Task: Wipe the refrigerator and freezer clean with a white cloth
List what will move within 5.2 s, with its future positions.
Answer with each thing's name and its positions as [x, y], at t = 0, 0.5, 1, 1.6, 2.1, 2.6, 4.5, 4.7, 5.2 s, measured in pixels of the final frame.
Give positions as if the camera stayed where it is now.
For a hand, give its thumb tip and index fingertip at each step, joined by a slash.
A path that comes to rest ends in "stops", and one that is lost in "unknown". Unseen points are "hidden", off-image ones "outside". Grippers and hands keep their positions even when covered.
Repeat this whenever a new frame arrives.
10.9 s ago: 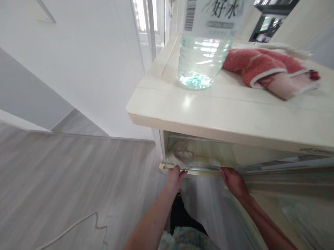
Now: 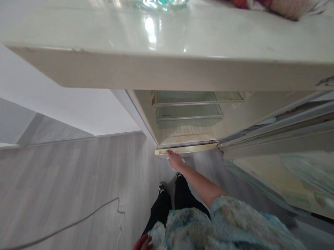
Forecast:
white cloth: [176, 160] [184, 196] hidden outside outside outside hidden outside outside
cream refrigerator door: [287, 167] [287, 167] [287, 167] [327, 156] [295, 144] [297, 142] [285, 146] [293, 144] [298, 150]
right hand: [170, 158]/[166, 152] [190, 181]/[187, 188] unknown

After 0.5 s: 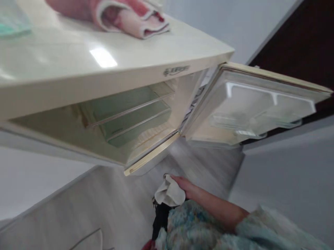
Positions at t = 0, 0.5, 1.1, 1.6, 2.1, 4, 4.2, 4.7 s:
white cloth: [169, 192] [296, 91] [258, 86] [305, 88] [304, 104] hidden [314, 108] [263, 126]
cream refrigerator door: [250, 108] [250, 108] [259, 97] [245, 98] [248, 97] [244, 103] [246, 101] [247, 103]
right hand: [169, 176]/[169, 184] [291, 103]/[297, 93] [240, 88]/[234, 89] [287, 95]/[281, 93] [317, 94]/[310, 92] unknown

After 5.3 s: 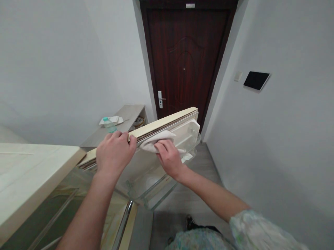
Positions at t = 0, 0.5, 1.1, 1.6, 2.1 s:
white cloth: [157, 142] [131, 169] [141, 172] [124, 173] [163, 211]
right hand: [158, 149]/[154, 145] [132, 173]/[132, 175] [148, 180]/[144, 184] [131, 170]/[124, 165] [167, 190]/[166, 193]

